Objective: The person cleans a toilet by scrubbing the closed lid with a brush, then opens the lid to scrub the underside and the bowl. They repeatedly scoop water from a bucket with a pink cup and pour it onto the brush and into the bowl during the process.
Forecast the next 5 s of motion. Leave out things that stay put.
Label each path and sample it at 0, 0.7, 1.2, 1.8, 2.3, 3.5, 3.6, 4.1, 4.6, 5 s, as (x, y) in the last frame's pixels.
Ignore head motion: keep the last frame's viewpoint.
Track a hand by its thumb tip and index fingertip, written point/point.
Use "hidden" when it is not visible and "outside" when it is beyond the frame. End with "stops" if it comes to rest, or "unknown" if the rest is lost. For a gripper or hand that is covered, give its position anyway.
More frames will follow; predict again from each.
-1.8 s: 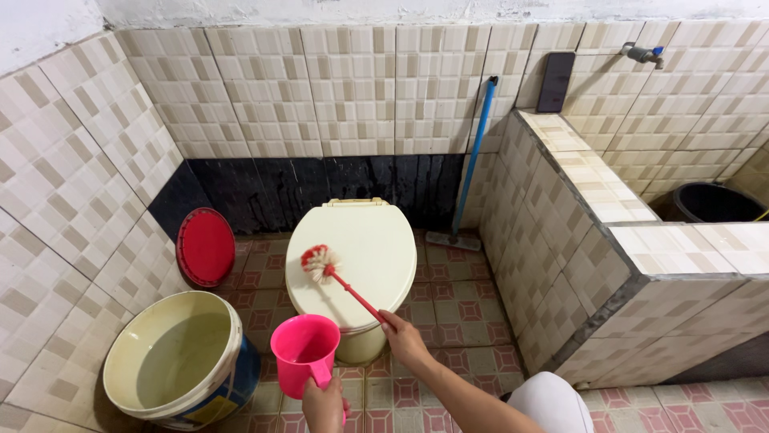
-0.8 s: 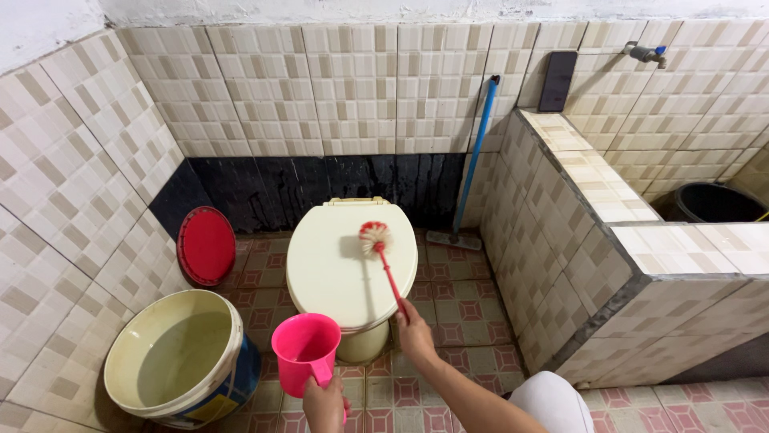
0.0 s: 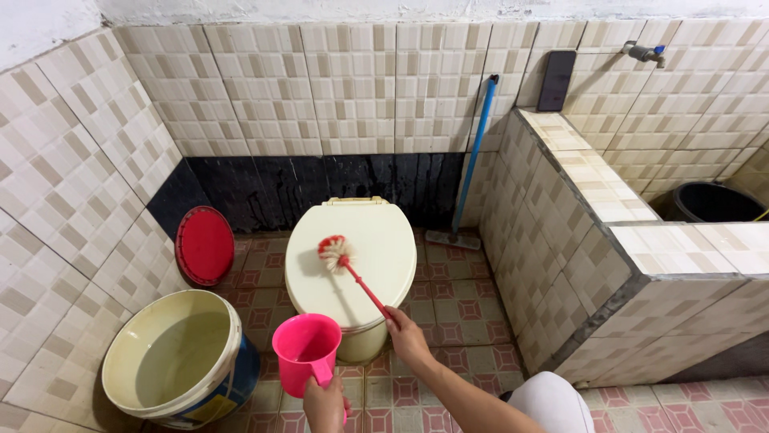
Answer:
pink plastic cup: (306, 352) (303, 353) (304, 351) (285, 295) (260, 277) (250, 280) (249, 282) (255, 281) (260, 287) (262, 289)
red toilet brush: (352, 272) (364, 262) (352, 270) (341, 264) (345, 230) (333, 215) (361, 208) (353, 213) (342, 223) (343, 231)
left hand: (338, 379)/(333, 382) (336, 380)/(330, 379) (339, 376)/(333, 375) (322, 324)/(315, 315) (295, 301)/(291, 300) (288, 297)/(282, 294) (287, 296)/(283, 294) (290, 296)/(288, 296) (293, 301)/(290, 302) (293, 305)/(291, 306)
right hand: (388, 318)/(387, 308) (400, 308)/(400, 296) (397, 315)/(395, 304) (393, 302)/(391, 290) (385, 269)/(383, 259) (371, 240)/(372, 236) (381, 235)/(382, 234) (382, 241)/(379, 230) (377, 251)/(376, 241) (376, 262)/(373, 250)

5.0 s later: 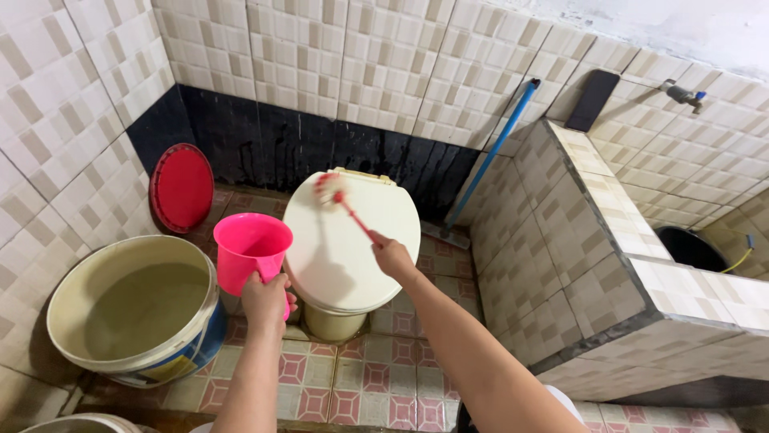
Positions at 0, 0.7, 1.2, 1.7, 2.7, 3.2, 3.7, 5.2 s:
pink plastic cup: (251, 251) (254, 270) (268, 289) (281, 330) (286, 336) (287, 341) (289, 340) (125, 306)
red toilet brush: (345, 206) (347, 222) (368, 247) (378, 262) (395, 259) (412, 259) (432, 257) (382, 244)
left hand: (284, 275)/(280, 276) (285, 295)/(282, 295) (292, 317)/(290, 322) (299, 364)/(297, 366) (302, 372)/(299, 372) (305, 380)/(301, 376) (308, 379)/(302, 378) (158, 319)/(161, 321)
right hand: (374, 245)/(371, 232) (386, 263)/(382, 248) (418, 294)/(410, 278) (421, 308)/(415, 288) (429, 308)/(425, 289) (442, 307)/(440, 287) (452, 302)/(453, 283) (430, 293)/(431, 278)

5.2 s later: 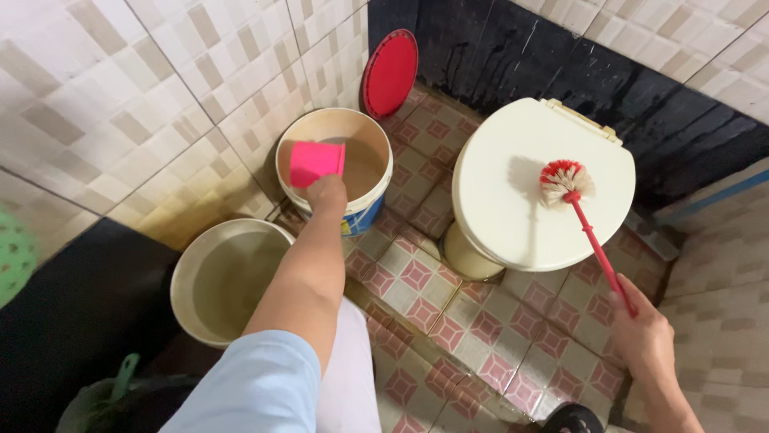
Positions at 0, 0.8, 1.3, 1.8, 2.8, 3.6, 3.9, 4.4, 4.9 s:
pink plastic cup: (316, 164) (371, 127) (499, 119) (558, 96) (458, 115) (435, 140) (440, 163) (444, 163) (443, 138)
red toilet brush: (579, 213) (571, 206) (550, 180) (577, 174) (616, 195) (575, 268) (648, 258) (625, 257) (602, 154)
left hand: (334, 185)/(335, 188) (364, 141)/(362, 149) (506, 157)/(490, 155) (553, 149)/(544, 153) (446, 124)/(453, 142) (437, 170)/(439, 169) (431, 179)/(430, 184) (431, 186)/(427, 188) (445, 169)/(439, 172)
right hand: (614, 295)/(621, 279) (589, 283)/(583, 277) (550, 241)/(550, 230) (579, 227)/(571, 221) (612, 249)/(610, 233) (660, 353)/(651, 329) (698, 352)/(698, 329) (665, 336)/(667, 316) (590, 218)/(603, 196)

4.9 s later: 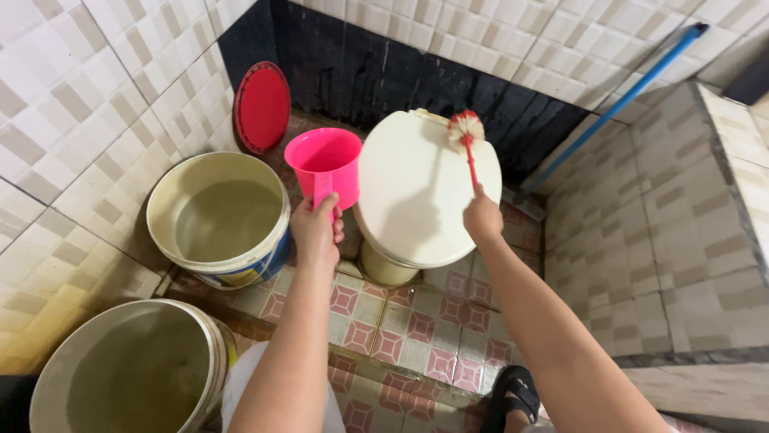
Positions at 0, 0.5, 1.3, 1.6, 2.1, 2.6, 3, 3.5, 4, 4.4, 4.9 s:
pink plastic cup: (324, 166) (311, 165) (314, 169) (312, 170) (298, 172) (305, 180) (305, 183) (310, 179) (317, 176) (317, 175) (314, 187)
red toilet brush: (469, 149) (457, 125) (481, 122) (405, 144) (400, 246) (447, 270) (515, 207) (561, 233) (576, 256) (584, 269) (629, 226)
cream toilet lid: (428, 188) (428, 188) (428, 188) (428, 188) (428, 188) (428, 188) (428, 188) (428, 188) (428, 188) (428, 188) (444, 165)
left hand: (334, 195)/(330, 199) (325, 192)/(322, 194) (329, 194)/(327, 195) (327, 192)/(324, 194) (314, 191)/(313, 195) (319, 195)/(318, 199) (320, 198)/(318, 200) (321, 197)/(319, 200) (326, 195)/(326, 196) (328, 195)/(327, 196) (325, 199)/(332, 210)
right hand: (475, 206)/(479, 185) (487, 162)/(488, 159) (499, 149)/(499, 147) (442, 186)/(438, 173) (476, 292)/(460, 270) (538, 330)/(520, 303) (569, 285)/(578, 266) (502, 254)/(505, 261) (492, 247)/(494, 255) (494, 244)/(494, 251) (524, 215)/(527, 220)

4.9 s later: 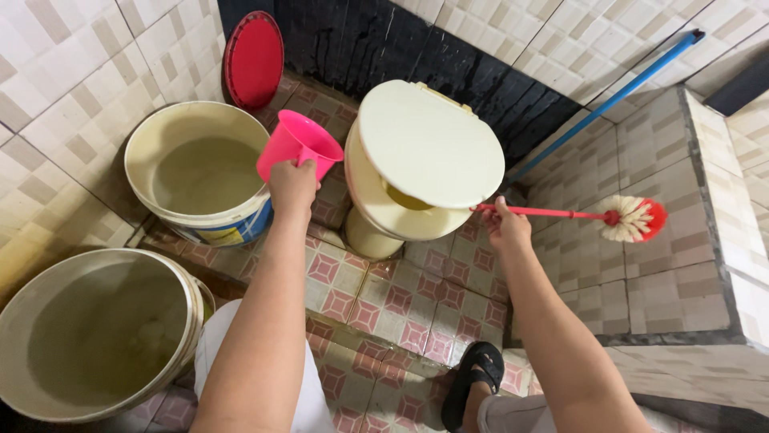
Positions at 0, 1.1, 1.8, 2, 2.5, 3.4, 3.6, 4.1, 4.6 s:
pink plastic cup: (299, 147) (383, 106) (437, 3) (436, 6) (354, 88) (351, 78) (351, 78) (362, 84) (369, 84)
red toilet brush: (595, 216) (632, 177) (493, 169) (508, 121) (541, 78) outside (477, 21) outside outside
cream toilet lid: (430, 142) (459, 100) (484, 40) (480, 45) (478, 14) stops
left hand: (310, 160)/(315, 173) (366, 121)/(373, 133) (426, 16)/(430, 24) (424, 14)/(429, 26) (325, 107)/(333, 127) (351, 122)/(351, 119) (352, 124)/(352, 120) (358, 128)/(359, 118) (362, 129)/(366, 121)
right hand: (501, 199)/(503, 204) (532, 168)/(531, 176) (488, 217)/(483, 229) (506, 178)/(499, 183) (532, 125)/(522, 139) (533, 37)/(536, 34) (485, 79)/(488, 59) (530, 32)/(536, 22) (532, 25)/(534, 13)

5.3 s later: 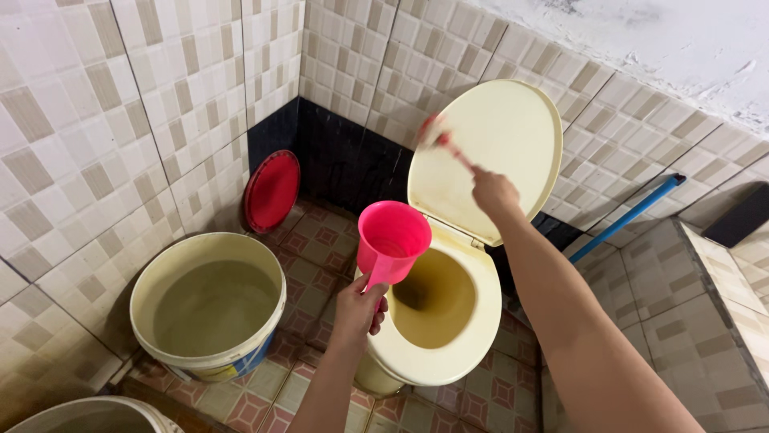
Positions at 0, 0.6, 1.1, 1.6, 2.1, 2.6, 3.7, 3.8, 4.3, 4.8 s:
pink plastic cup: (392, 241) (391, 244) (391, 246) (383, 245) (386, 249) (389, 252) (401, 258) (400, 255) (394, 256) (404, 262)
red toilet brush: (449, 146) (455, 129) (429, 174) (465, 222) (473, 233) (446, 223) (436, 214) (437, 211) (515, 249) (481, 232)
left hand: (385, 286)/(386, 273) (385, 288)/(387, 275) (385, 287)/(388, 277) (379, 287)/(379, 281) (380, 290)/(382, 286) (380, 292)/(381, 290) (393, 299)/(395, 294) (390, 297)/(392, 292) (388, 296)/(389, 290) (396, 302)/(397, 296)
right hand: (478, 183)/(474, 168) (476, 180)/(474, 164) (460, 208)/(456, 195) (515, 252)/(498, 231) (529, 273)/(509, 246) (495, 263)/(477, 239) (479, 252)/(464, 229) (474, 247)/(459, 225) (581, 297)/(557, 266) (535, 283)/(516, 252)

